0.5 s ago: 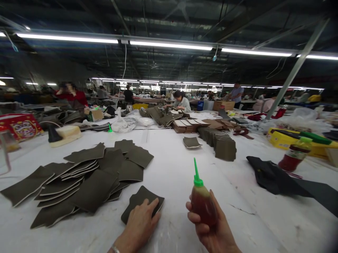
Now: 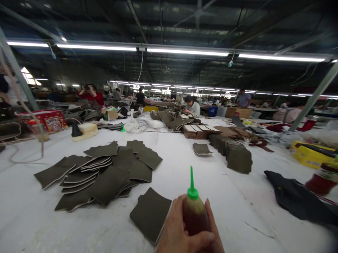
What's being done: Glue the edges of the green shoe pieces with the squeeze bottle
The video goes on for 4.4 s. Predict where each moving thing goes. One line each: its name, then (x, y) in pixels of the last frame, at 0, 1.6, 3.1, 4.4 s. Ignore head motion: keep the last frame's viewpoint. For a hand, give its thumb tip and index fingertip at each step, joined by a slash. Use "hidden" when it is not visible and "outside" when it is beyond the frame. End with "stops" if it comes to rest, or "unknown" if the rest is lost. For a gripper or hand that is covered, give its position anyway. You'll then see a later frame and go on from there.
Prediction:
squeeze glue bottle with green nozzle: (195, 214) (189, 235) (191, 236) (184, 227)
left hand: (209, 242)/(197, 203) outside/(191, 220) (195, 238)/(191, 228) (190, 231)/(185, 223)
right hand: (199, 200)/(182, 205) (190, 230)/(196, 231) (191, 229)/(199, 241) (187, 221)/(183, 214)

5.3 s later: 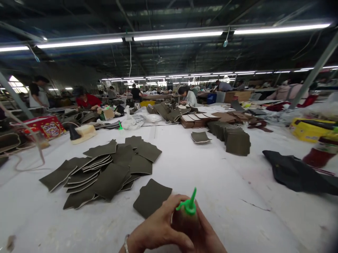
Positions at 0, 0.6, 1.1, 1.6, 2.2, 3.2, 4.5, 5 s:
squeeze glue bottle with green nozzle: (187, 221) (214, 210) (211, 200) (204, 193) (194, 192) (193, 194) (190, 208) (188, 213)
left hand: (192, 252)/(190, 204) (164, 207)/(163, 200) (163, 208)/(164, 202) (162, 198)/(169, 193) (162, 198)/(171, 193) (163, 199)/(169, 194) (162, 202)/(168, 191) (162, 202)/(167, 189)
right hand: (191, 201)/(173, 207) (216, 200)/(213, 192) (210, 196)/(208, 189) (201, 190)/(204, 182) (189, 195)/(193, 181) (189, 196)/(192, 183) (187, 209)/(189, 193) (186, 213)/(188, 196)

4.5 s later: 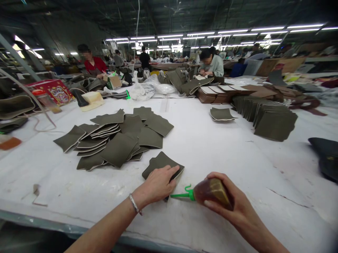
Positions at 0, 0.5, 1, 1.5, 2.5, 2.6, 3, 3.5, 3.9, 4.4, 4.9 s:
squeeze glue bottle with green nozzle: (211, 193) (209, 198) (218, 184) (215, 191) (216, 187) (220, 180) (220, 184) (216, 190) (213, 200) (213, 196) (220, 182)
right hand: (208, 194)/(211, 176) (206, 198)/(209, 180) (210, 191)/(215, 175) (211, 189)/(215, 174) (212, 187)/(217, 173) (214, 187)/(219, 173) (214, 189)/(219, 175) (212, 191)/(217, 176) (208, 202)/(212, 185) (208, 201)/(212, 184) (215, 184)/(221, 171)

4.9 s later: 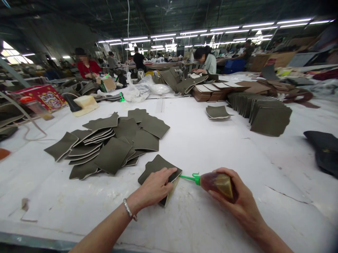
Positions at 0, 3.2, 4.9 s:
squeeze glue bottle with green nozzle: (217, 184) (266, 188) hidden
dark green shoe piece: (160, 175) (167, 211) hidden
left hand: (170, 183)/(178, 170) (144, 202)/(146, 175) unknown
right hand: (212, 187)/(217, 173) (280, 182)/(255, 173) unknown

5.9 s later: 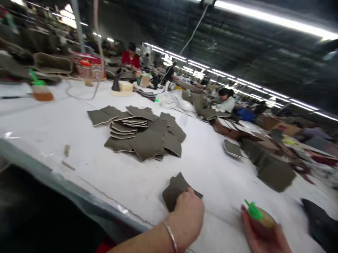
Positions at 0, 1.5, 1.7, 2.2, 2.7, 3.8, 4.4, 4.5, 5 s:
squeeze glue bottle with green nozzle: (262, 223) (249, 211) (249, 213) (251, 214) (250, 215) (243, 230) (244, 227) (247, 219) (249, 215)
dark green shoe piece: (180, 193) (189, 189) stops
left hand: (195, 208)/(196, 209) (201, 194)/(205, 198) (202, 195)/(206, 198) (202, 195)/(207, 196) (201, 194)/(207, 194) (202, 194)/(206, 191) (201, 194)/(207, 193) stops
right hand: (277, 220)/(260, 209) (239, 210)/(249, 198) (239, 212)/(248, 200) (241, 213)/(250, 201) (243, 217)/(251, 205) (238, 232)/(242, 215) (239, 225)/(245, 210) (241, 222)/(247, 209) (242, 216)/(251, 205)

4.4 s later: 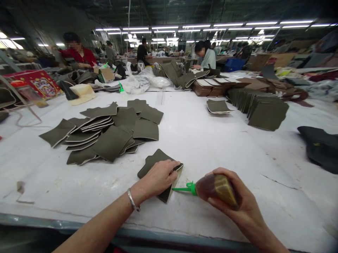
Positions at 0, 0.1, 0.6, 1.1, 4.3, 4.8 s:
squeeze glue bottle with green nozzle: (215, 189) (218, 179) (221, 173) (219, 177) hidden hidden
dark green shoe piece: (160, 171) (160, 170) (160, 171) (160, 170) (226, 108) (226, 108)
dark green shoe piece: hidden hidden hidden hidden (156, 112) (164, 113)
left hand: (175, 170)/(183, 166) (175, 170)/(183, 165) (175, 170)/(183, 167) (175, 170)/(183, 166) (184, 115)/(176, 106) (165, 113)/(165, 111)
right hand: (210, 188)/(216, 171) (212, 184)/(218, 168) (214, 177)/(222, 162) (212, 180)/(220, 163) unknown

